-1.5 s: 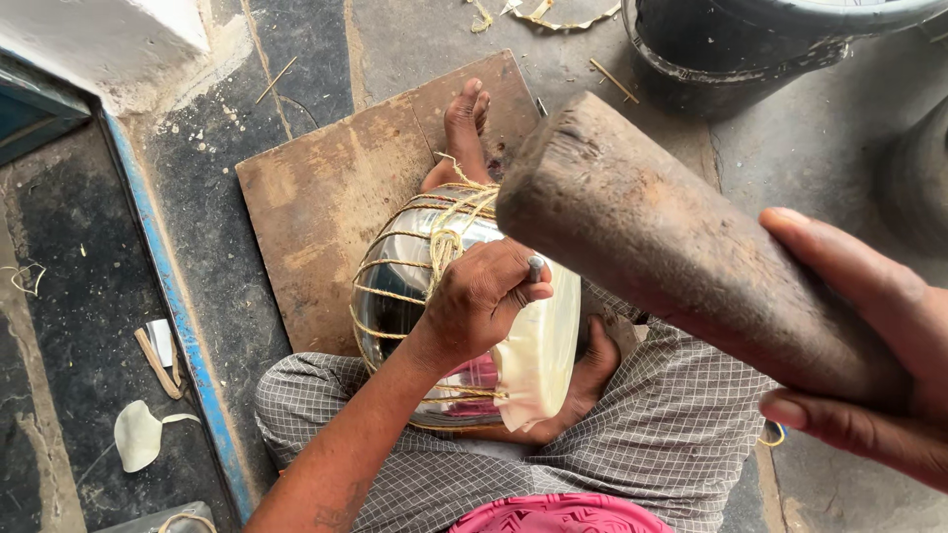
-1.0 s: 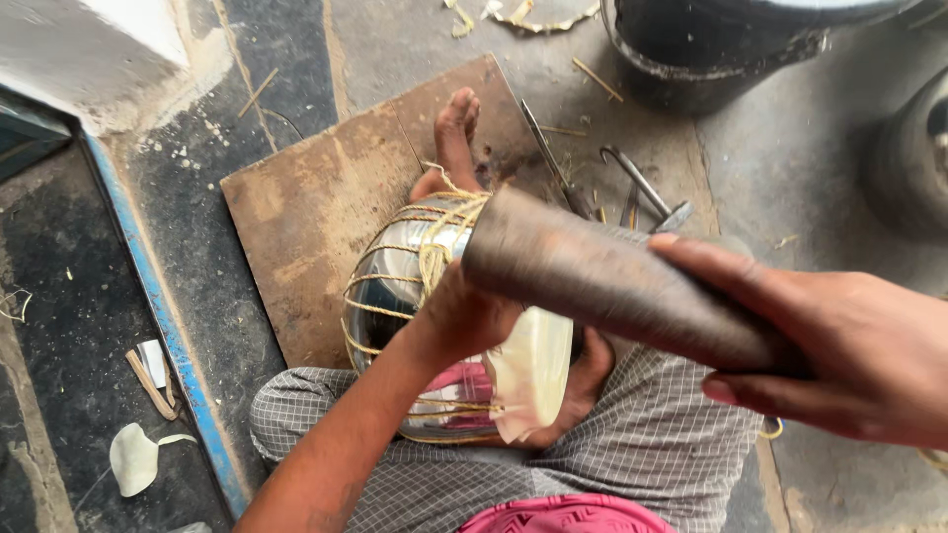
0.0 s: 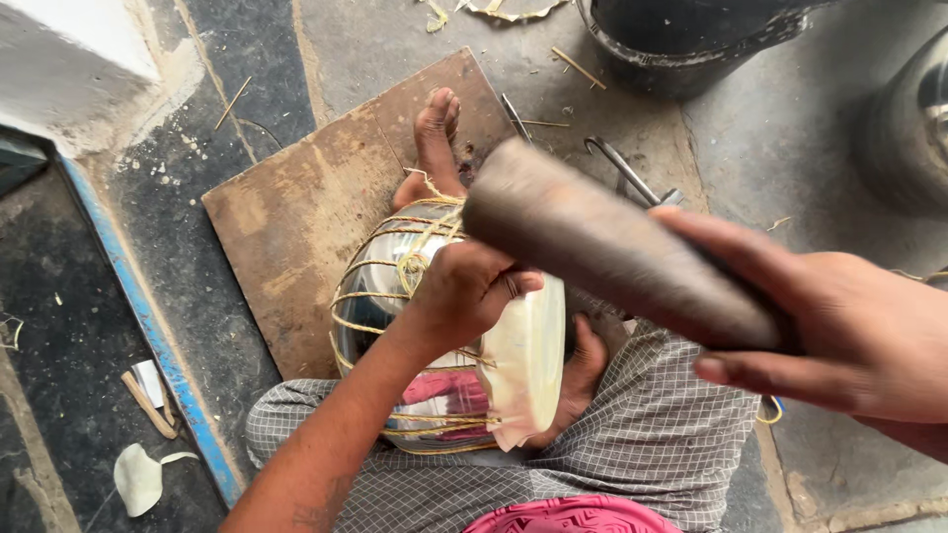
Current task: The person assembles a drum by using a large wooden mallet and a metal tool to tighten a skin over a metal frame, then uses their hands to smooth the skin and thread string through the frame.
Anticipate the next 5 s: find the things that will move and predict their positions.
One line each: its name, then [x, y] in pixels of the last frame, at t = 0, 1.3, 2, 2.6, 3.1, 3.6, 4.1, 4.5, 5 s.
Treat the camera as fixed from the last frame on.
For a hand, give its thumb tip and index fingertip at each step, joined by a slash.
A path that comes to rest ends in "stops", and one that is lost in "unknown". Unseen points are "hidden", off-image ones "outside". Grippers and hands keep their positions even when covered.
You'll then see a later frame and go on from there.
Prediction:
large wooden mallet: [630, 255] [662, 213] [648, 234] [749, 104] [643, 256] [570, 248] [562, 246] [697, 281] [673, 363]
thin metal punch tool: [511, 284] [523, 237] [527, 234] [530, 232] [374, 284] [284, 314] [470, 334] [501, 341] [517, 355]
steel drum with laced skin: [449, 333] [449, 333] [449, 333] [449, 333] [449, 333] [449, 336] [449, 349] [445, 356] [445, 356]
left hand: [535, 277]/[527, 262] [539, 263]/[527, 260] [544, 260]/[532, 254] [543, 258]/[528, 250] [462, 217]/[467, 215] [284, 311]/[299, 310] [465, 351]/[464, 341] [530, 360]/[511, 354] [534, 368]/[519, 357]
right hand: [689, 370]/[661, 214] [704, 330]/[700, 178] [715, 343]/[686, 197] [730, 270]/[726, 133] [621, 269]/[608, 232] [539, 305]/[558, 223] [536, 305]/[553, 225] [664, 356]/[675, 258] outside/[760, 332]

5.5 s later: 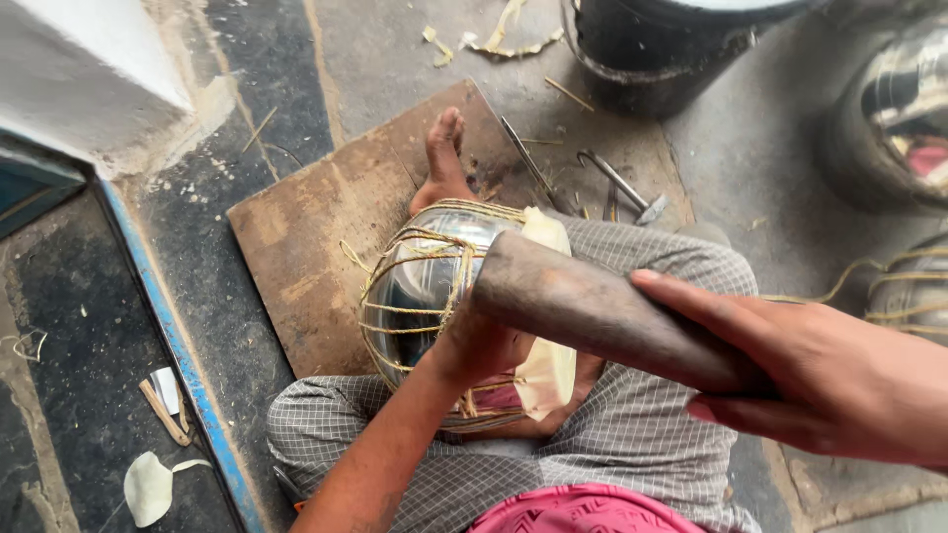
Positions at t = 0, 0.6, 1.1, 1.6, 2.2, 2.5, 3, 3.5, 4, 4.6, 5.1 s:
large wooden mallet: [622, 314] [690, 255] [632, 284] [706, 223] [687, 215] [691, 196] [646, 257] [676, 149] [675, 196] [622, 229] [578, 248]
thin metal punch tool: [540, 288] [536, 278] [539, 269] [542, 260] [532, 243] [542, 247] [543, 246] [544, 245] [537, 229] [398, 291] [322, 325]
steel drum with laced skin: [467, 318] [467, 318] [467, 318] [467, 318] [467, 318] [467, 318] [467, 318] [467, 318] [467, 318] [467, 318] [464, 342]
left hand: [542, 313]/[544, 290] [556, 290]/[540, 283] [540, 283]/[537, 263] [560, 275]/[543, 268] [548, 261]/[536, 254] [558, 264]/[541, 258] [551, 268]/[549, 262] [556, 262]/[540, 256] [555, 250]/[543, 245] [554, 260]/[548, 249] [308, 312]/[317, 312]
right hand: [690, 406]/[648, 263] [758, 381]/[753, 222] [700, 377]/[654, 233] [747, 344]/[734, 188] [742, 331]/[722, 180] [758, 313]/[755, 156] [715, 342]/[673, 208] [718, 282]/[699, 129] [719, 292]/[698, 157] [693, 302]/[647, 206] [557, 270]/[563, 240]

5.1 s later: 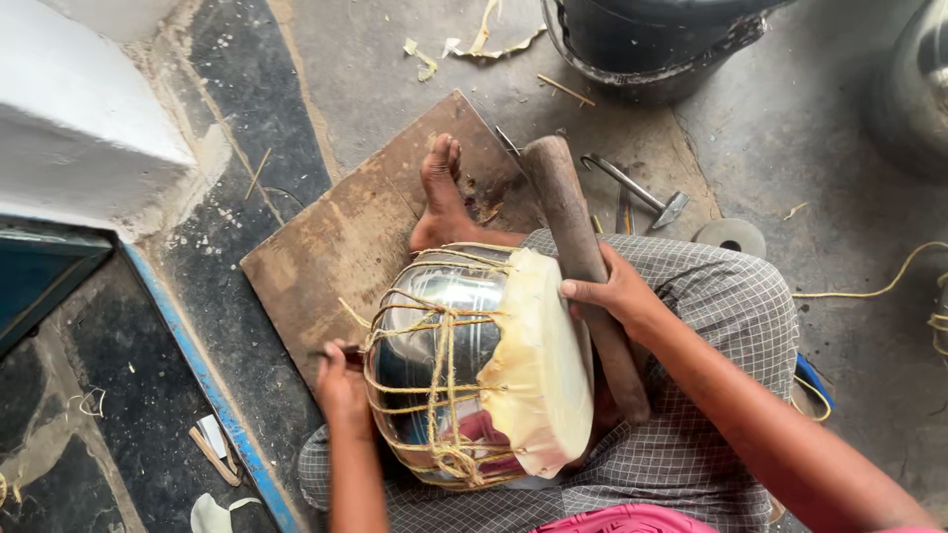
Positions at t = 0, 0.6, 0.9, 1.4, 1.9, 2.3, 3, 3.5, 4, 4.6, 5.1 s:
large wooden mallet: [584, 266] [578, 259] [598, 287] [798, 236] [788, 282] [788, 282] [788, 282] [788, 282] [789, 254] [912, 286] [701, 337]
thin metal punch tool: [338, 352] [298, 363] [520, 362] [478, 335] [488, 337] [478, 330] [490, 337] [491, 343] [489, 328] [519, 343] [539, 351]
left hand: [323, 341]/[332, 341] [334, 366]/[342, 363] [549, 380]/[537, 378] [501, 346]/[498, 343] [509, 345]/[508, 346] [500, 341]/[500, 338] [511, 347]/[509, 342] [518, 353]/[509, 349] [520, 342]/[509, 339] [542, 356]/[526, 348] [546, 360]/[531, 348]
right hand: [563, 290]/[570, 255] [571, 331]/[585, 230] [586, 324]/[611, 241] [790, 263]/[836, 229] unknown

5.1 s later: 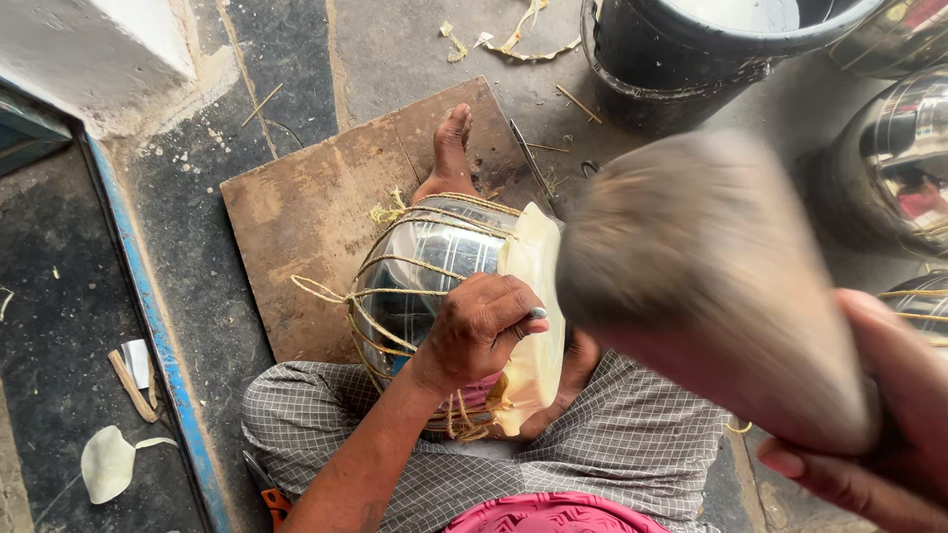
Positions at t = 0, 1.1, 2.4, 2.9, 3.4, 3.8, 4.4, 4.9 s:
large wooden mallet: [711, 289] [604, 304] [709, 171] [665, 230] [625, 230] [705, 139] [672, 215] [581, 246]
thin metal punch tool: [536, 314] hidden [537, 263] [536, 258] [535, 252] [534, 248] [528, 229] [288, 306]
steel drum with laced skin: [456, 318] [456, 318] [456, 318] [456, 318] [456, 318] [456, 318] [456, 318] [453, 348]
left hand: [541, 323]/[530, 309] [533, 314]/[539, 287] [552, 279]/[539, 270] [539, 269]/[534, 256] [542, 281]/[539, 267] [553, 266]/[540, 260] [528, 256]/[522, 247] [291, 300]/[301, 302]
right hand: [739, 424]/[745, 293] [677, 397]/[638, 264] [762, 315]/[764, 162] [706, 345]/[677, 214] [691, 338]/[643, 211] [740, 287]/[738, 134] [647, 260]/[624, 229] [545, 284]/[565, 231]

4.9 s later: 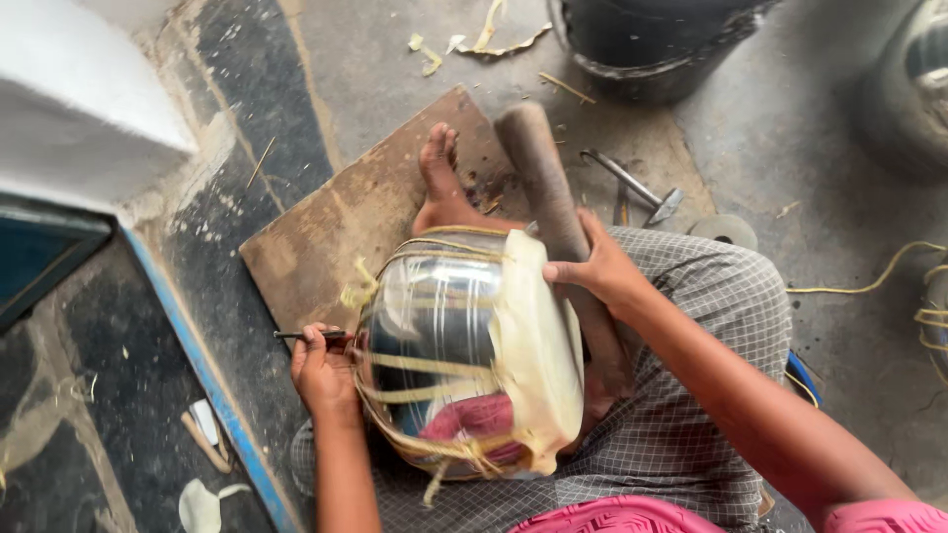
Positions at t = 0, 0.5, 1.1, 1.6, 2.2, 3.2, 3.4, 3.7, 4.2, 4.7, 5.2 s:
large wooden mallet: [563, 237] [547, 230] [827, 198] [811, 287] [819, 206] stops
thin metal punch tool: [311, 336] [422, 331] [422, 329] [389, 354] hidden [252, 41] [291, 151] [320, 209] [327, 216] hidden hidden
steel drum with laced skin: [468, 352] [458, 336] [456, 332] [456, 332] [437, 301] outside outside outside outside outside outside
steel drum with laced skin: [936, 318] [936, 318] [936, 318] [936, 318] [936, 318] [936, 318] [936, 318] [936, 318] [936, 318] [936, 318] outside
left hand: [313, 330]/[323, 330] [452, 343]/[446, 337] [468, 338]/[468, 336] [414, 358]/[422, 355] [399, 359]/[403, 343] [245, 34]/[252, 7] [290, 152]/[300, 123] [323, 210]/[341, 194] [325, 211]/[345, 198] [372, 223]/[368, 210] [439, 204]/[394, 196]
right hand: [542, 276]/[559, 214] [534, 296]/[544, 200] [776, 241]/[815, 183] [803, 283]/[852, 252] [520, 259]/[498, 165] outside outside unknown

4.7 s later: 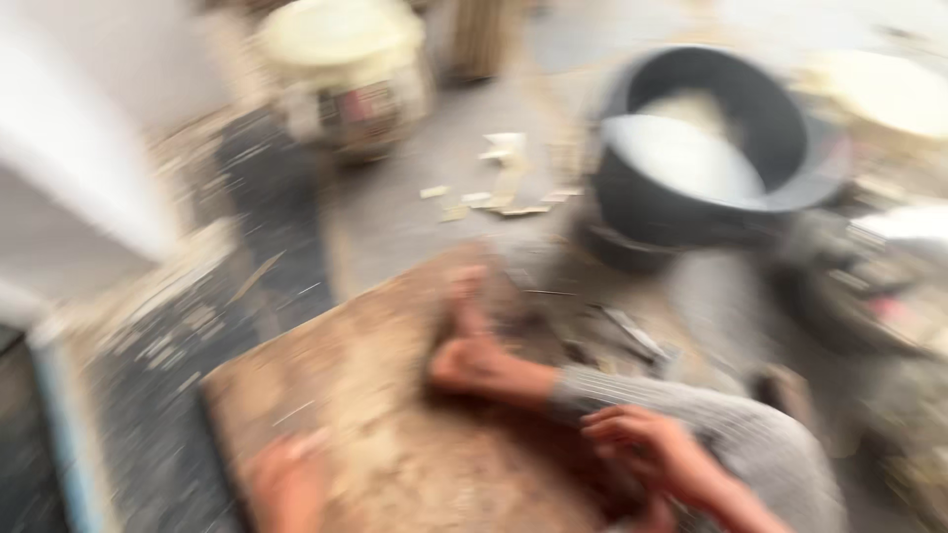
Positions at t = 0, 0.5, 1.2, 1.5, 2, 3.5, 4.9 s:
steel drum with laced skin: [911, 452] [923, 360] outside outside outside [415, 443] [433, 473]
left hand: [341, 425]/[338, 409] [455, 407]/[409, 397] outside/[896, 449] outside [348, 494]/[291, 413] [316, 438]/[249, 427] [315, 434]/[306, 407]
right hand: [621, 436]/[597, 433] outside outside outside [597, 327]/[539, 327] [440, 406]/[427, 354] [403, 369]/[399, 307]

